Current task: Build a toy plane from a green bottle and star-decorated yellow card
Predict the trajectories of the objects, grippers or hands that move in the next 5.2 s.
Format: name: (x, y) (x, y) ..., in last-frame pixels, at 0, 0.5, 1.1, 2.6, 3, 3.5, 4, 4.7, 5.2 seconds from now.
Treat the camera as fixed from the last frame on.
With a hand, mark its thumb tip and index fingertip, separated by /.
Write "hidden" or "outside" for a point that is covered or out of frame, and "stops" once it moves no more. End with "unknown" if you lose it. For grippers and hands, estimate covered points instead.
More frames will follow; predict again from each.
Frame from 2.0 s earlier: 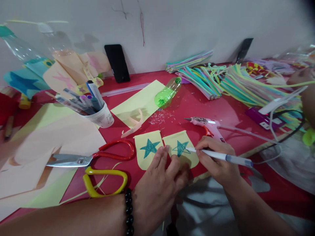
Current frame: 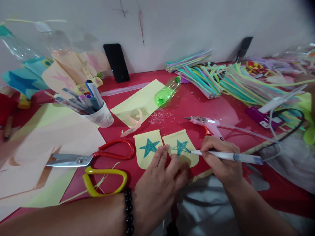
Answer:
white marker pen: (224, 156) (228, 157) (221, 155) (216, 155) (219, 156) (210, 157) (208, 158) stops
right hand: (205, 152)/(206, 159) (206, 153)/(208, 160) (200, 151)/(201, 156) (198, 152)/(199, 157) (198, 152)/(199, 157) (191, 154)/(190, 154) (190, 154)/(188, 155) (190, 153)/(188, 155) (192, 157)/(188, 153)

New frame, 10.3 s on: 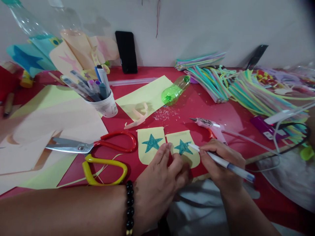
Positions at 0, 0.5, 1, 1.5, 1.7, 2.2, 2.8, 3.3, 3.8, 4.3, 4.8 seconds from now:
white marker pen: (221, 161) (220, 162) (220, 163) (222, 163) (224, 163) (227, 163) (223, 162) (220, 165) (218, 167) (217, 172) (217, 173)
right hand: (202, 152)/(203, 155) (200, 153)/(202, 156) (201, 154)/(202, 157) (203, 154)/(203, 157) (204, 154)/(204, 154) (207, 154)/(207, 153) (204, 153)/(205, 155) (202, 157)/(203, 158) (200, 159)/(202, 160) (197, 168)/(200, 169) (197, 168)/(199, 169)

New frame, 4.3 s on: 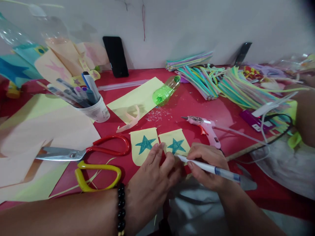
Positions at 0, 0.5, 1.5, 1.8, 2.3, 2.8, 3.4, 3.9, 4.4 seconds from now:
white marker pen: (207, 167) (207, 168) (209, 166) (208, 165) (207, 166) (208, 163) (210, 157) stops
left hand: (171, 180)/(182, 163) (172, 181)/(181, 163) (173, 184)/(181, 164) (174, 184)/(181, 163) (174, 186)/(181, 163) (175, 186)/(181, 164) (175, 188)/(181, 164) (171, 183)/(180, 164) (174, 187)/(181, 164)
right hand: (189, 165)/(191, 166) (189, 165)/(191, 166) (191, 162)/(192, 163) (191, 161)/(192, 163) (191, 162)/(191, 164) (192, 159)/(192, 161) (193, 152)/(194, 154) stops

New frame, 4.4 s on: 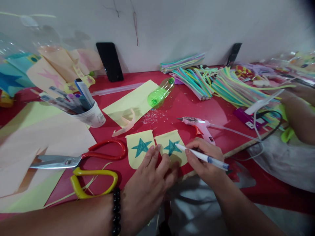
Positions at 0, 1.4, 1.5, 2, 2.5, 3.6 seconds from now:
white marker pen: (202, 157) (196, 150) (196, 149) (196, 149) (199, 150) (208, 147)
left hand: (172, 189)/(178, 165) (172, 187)/(177, 165) (172, 187)/(177, 165) (171, 186)/(177, 165) (171, 184)/(177, 165) (175, 195)/(181, 163)
right hand: (188, 151)/(188, 153) (183, 147)/(182, 147) (184, 146)/(183, 146) (183, 146)/(183, 146) (185, 146)/(185, 147) (194, 140)/(192, 134)

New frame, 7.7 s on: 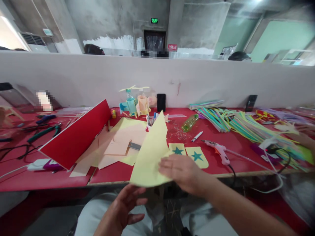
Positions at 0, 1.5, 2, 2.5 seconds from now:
large yellow card sheet: (152, 154) hidden hidden (160, 179)
yellow card with teal star: (197, 157) (179, 153) (168, 126) (168, 126)
right hand: (171, 174)/(159, 172) (176, 146)/(177, 144) (180, 118)/(182, 115) (186, 119)/(189, 117)

